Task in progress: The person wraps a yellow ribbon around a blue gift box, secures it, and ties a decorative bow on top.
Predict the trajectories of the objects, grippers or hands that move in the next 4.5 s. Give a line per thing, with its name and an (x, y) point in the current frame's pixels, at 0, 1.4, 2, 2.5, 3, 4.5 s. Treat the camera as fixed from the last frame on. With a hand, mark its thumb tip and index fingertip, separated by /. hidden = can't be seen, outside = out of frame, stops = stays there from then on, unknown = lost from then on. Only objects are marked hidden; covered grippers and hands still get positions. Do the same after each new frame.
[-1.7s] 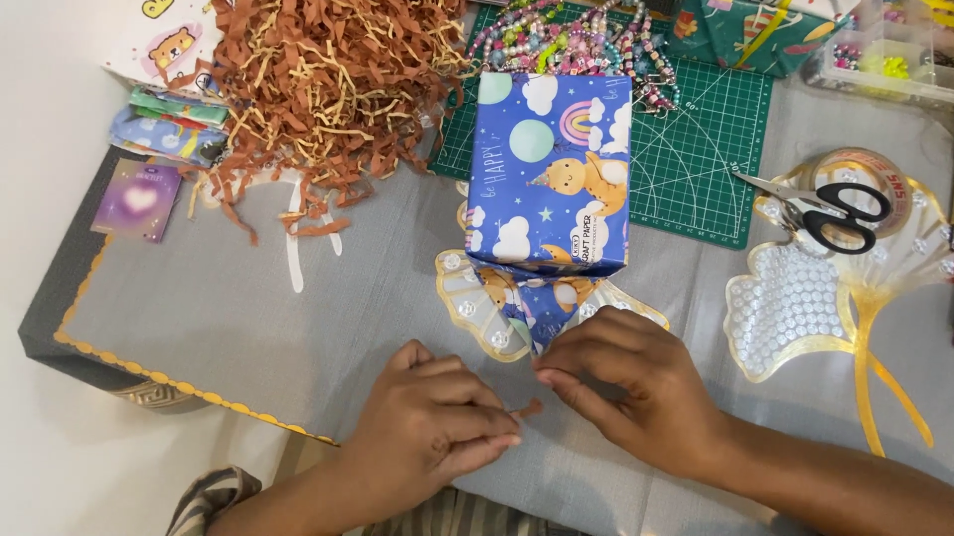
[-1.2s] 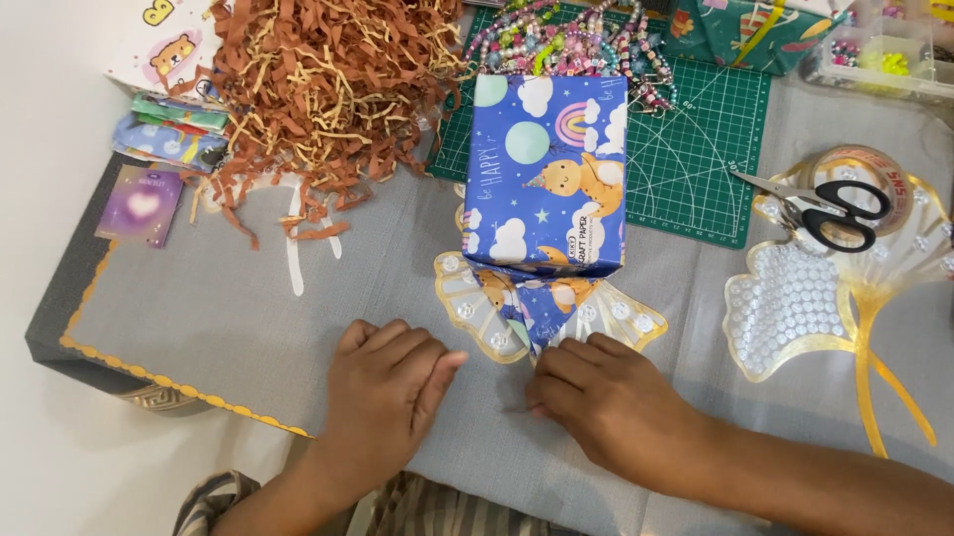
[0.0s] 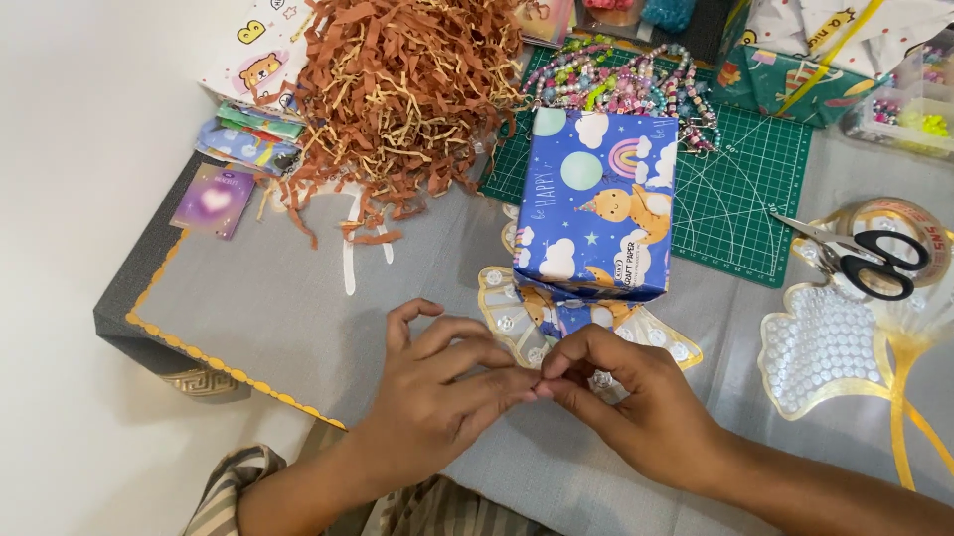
black-handled scissors: (853, 255) (853, 255) (842, 266) (730, 310) (619, 413) (612, 426)
narrow tape roll with red lettering: (896, 243) (896, 243) (896, 243) (770, 228) (639, 336) (615, 346)
left hand: (534, 388)/(535, 380) (581, 295)/(567, 191) (584, 297)/(563, 197) (553, 255)/(561, 210) (545, 304)/(580, 277) (526, 306)/(532, 295)
right hand: (543, 389)/(550, 382) (620, 314)/(648, 236) (867, 292)/(871, 263) (762, 303)/(777, 296) (654, 390)/(667, 393) (645, 408)/(649, 402)

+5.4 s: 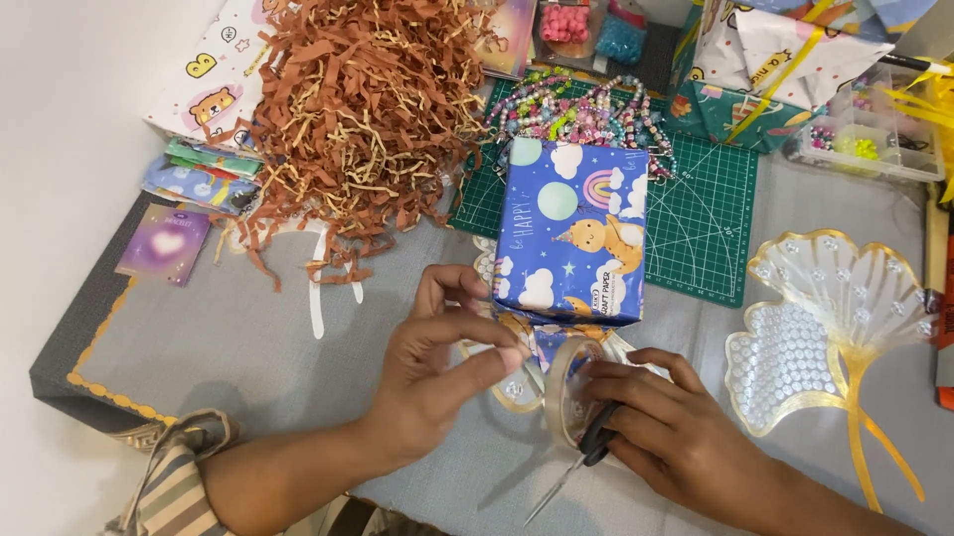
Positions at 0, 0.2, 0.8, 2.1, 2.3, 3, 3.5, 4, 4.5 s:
black-handled scissors: (584, 454) (584, 455) (665, 418) (633, 407) (635, 405) (553, 485) (871, 286) (812, 264) (810, 274)
narrow tape roll with red lettering: (577, 390) (572, 385) (565, 391) (557, 395) (561, 396) (529, 386) (839, 248) (853, 242) (853, 242)
piece of clear tape: hidden hidden hidden hidden hidden (477, 284) (503, 293) (474, 322) (540, 415)
left hand: (518, 356)/(518, 344) (525, 383)/(533, 373) (527, 374)/(534, 367) (528, 369)/(532, 361) (528, 369)/(533, 362) (468, 292)/(472, 285) (490, 299)/(495, 282) (492, 362)/(454, 287) (528, 426)/(464, 326)
right hand: (603, 436)/(598, 429) (614, 446)/(598, 425) (687, 456)/(756, 436) (655, 444)/(722, 428) (655, 442)/(718, 431) (571, 466)/(568, 445) (859, 305)/(886, 273) (806, 291)/(855, 246) (602, 424)/(587, 405)

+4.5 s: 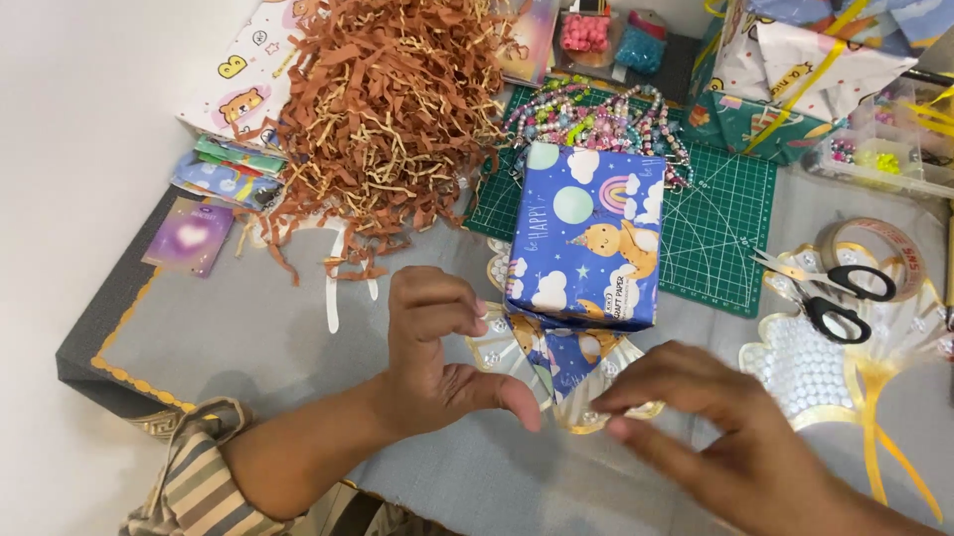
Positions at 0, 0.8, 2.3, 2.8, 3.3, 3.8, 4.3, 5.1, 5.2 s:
blue patterned gift box: (587, 237) (587, 237) (611, 267) (605, 265) (607, 263) (607, 261) (607, 256) stops
piece of clear tape: (549, 417) (591, 404) (595, 372) hidden hidden hidden hidden hidden hidden
left hand: (536, 428)/(476, 326) (554, 325)/(539, 283) (590, 359)/(581, 329) (591, 353)/(593, 321) (589, 349)/(592, 325) (588, 354)/(575, 359) (584, 370)/(596, 352) (580, 360)/(591, 351) (580, 360)/(593, 352)
right hand: (610, 430)/(595, 410) (601, 408)/(603, 409) (612, 387)/(636, 399) (597, 350)/(646, 330) (600, 354)/(670, 299) (601, 343)/(655, 263) (599, 348)/(651, 256) (619, 359)/(616, 358) (615, 358)/(616, 354)

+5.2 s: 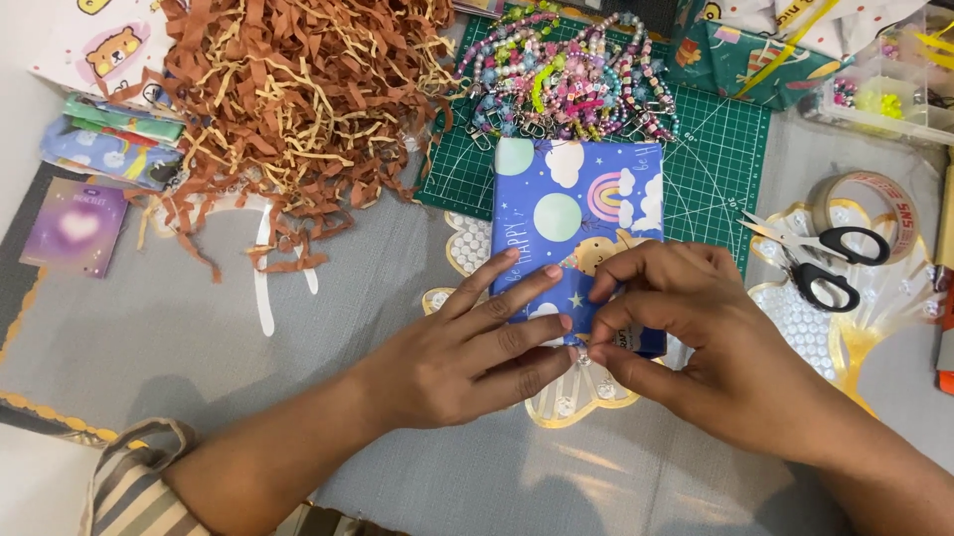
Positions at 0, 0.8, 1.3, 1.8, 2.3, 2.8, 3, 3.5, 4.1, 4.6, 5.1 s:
blue patterned gift box: (577, 243) (575, 243) (572, 242) (570, 239) (569, 238) (566, 239) (573, 251) (550, 234) (549, 233) (601, 293) (578, 402)
left hand: (554, 368)/(569, 359) (541, 362)/(534, 365) (548, 354)/(531, 356) (549, 350)/(533, 346) (546, 347)/(546, 332) (544, 343)/(549, 323) (508, 329)/(454, 235) (489, 309)/(399, 185) (483, 287)/(443, 186) (521, 329)/(500, 211) (600, 296)/(535, 320)
right hand: (594, 358)/(595, 353) (586, 349)/(635, 321) (585, 342)/(580, 338) (567, 334)/(578, 334) (562, 335)/(578, 334) (561, 334)/(578, 341) (659, 248)/(660, 173) (618, 304)/(638, 151) (573, 311)/(568, 309) (700, 321)/(679, 240) (697, 382)/(632, 285)

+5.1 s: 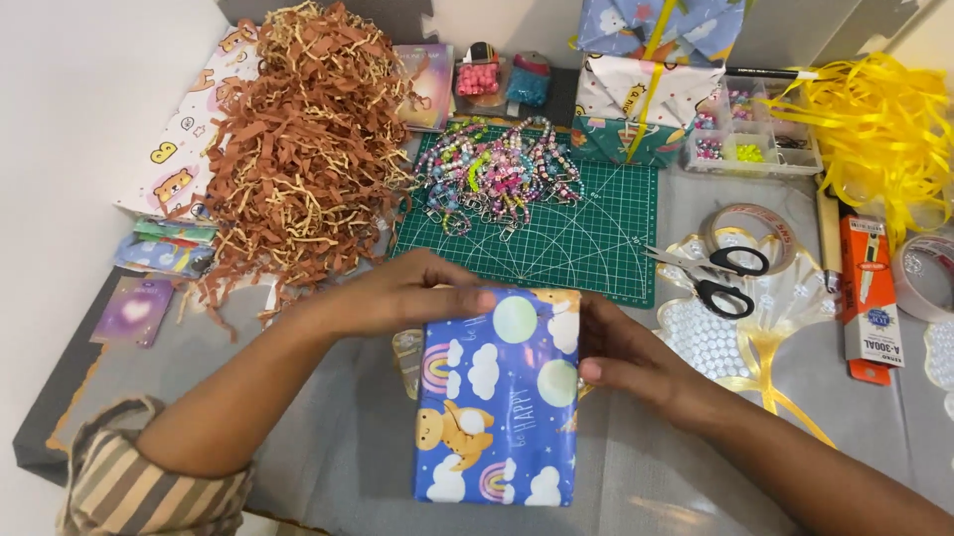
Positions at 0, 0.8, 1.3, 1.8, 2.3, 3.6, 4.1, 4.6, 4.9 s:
blue patterned gift box: (498, 395) (507, 314) (515, 312) (655, 298) (585, 257) stops
length of yellow ribbon: hidden hidden hidden hidden hidden hidden (869, 1) (614, 416) (582, 436)
left hand: (491, 302)/(457, 332) (466, 376)/(426, 224) (476, 327)/(427, 220) (484, 320)/(485, 278) (509, 350)/(490, 261) (486, 317)/(478, 256) (391, 75)/(453, 148) (372, 296)/(393, 309) (501, 369)/(516, 380)
right hand: (580, 365)/(542, 304) (582, 369)/(573, 298) (589, 329)/(619, 246) (727, 290)/(739, 252) (640, 230)/(678, 183) unknown

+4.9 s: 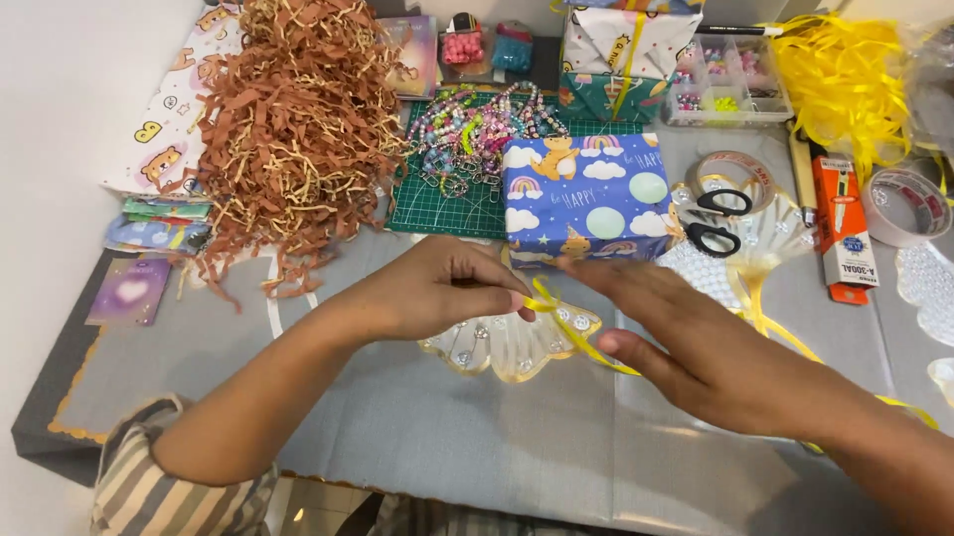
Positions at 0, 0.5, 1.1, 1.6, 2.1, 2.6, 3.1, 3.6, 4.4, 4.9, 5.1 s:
blue patterned gift box: (589, 198) (589, 198) (589, 198) (589, 198) (580, 223) (521, 285) (484, 282) (487, 285) (483, 288) (494, 283) (494, 283)
length of yellow ribbon: (604, 357) (593, 303) (655, 270) (625, 330) (600, 324) (393, 281) (426, 268) (445, 310) (459, 248) (501, 280) (506, 285)
left hand: (521, 302)/(535, 314) (473, 296)/(494, 297) (449, 282)/(472, 262) (393, 301)/(421, 267) (381, 289)/(387, 285) (350, 270)/(352, 267) (419, 264)/(421, 247) (424, 315)/(426, 284) (444, 262)/(447, 259) (490, 287)/(491, 287) (489, 285)/(486, 286)
right hand: (609, 339)/(566, 274) (595, 311)/(573, 332) (813, 317)/(791, 279) (656, 272)/(644, 144) (623, 301)/(646, 174) (556, 373)/(575, 253) (518, 373)/(533, 238) (520, 374)/(529, 236) (531, 370)/(519, 233) (592, 346)/(607, 248) (620, 334)/(629, 326)

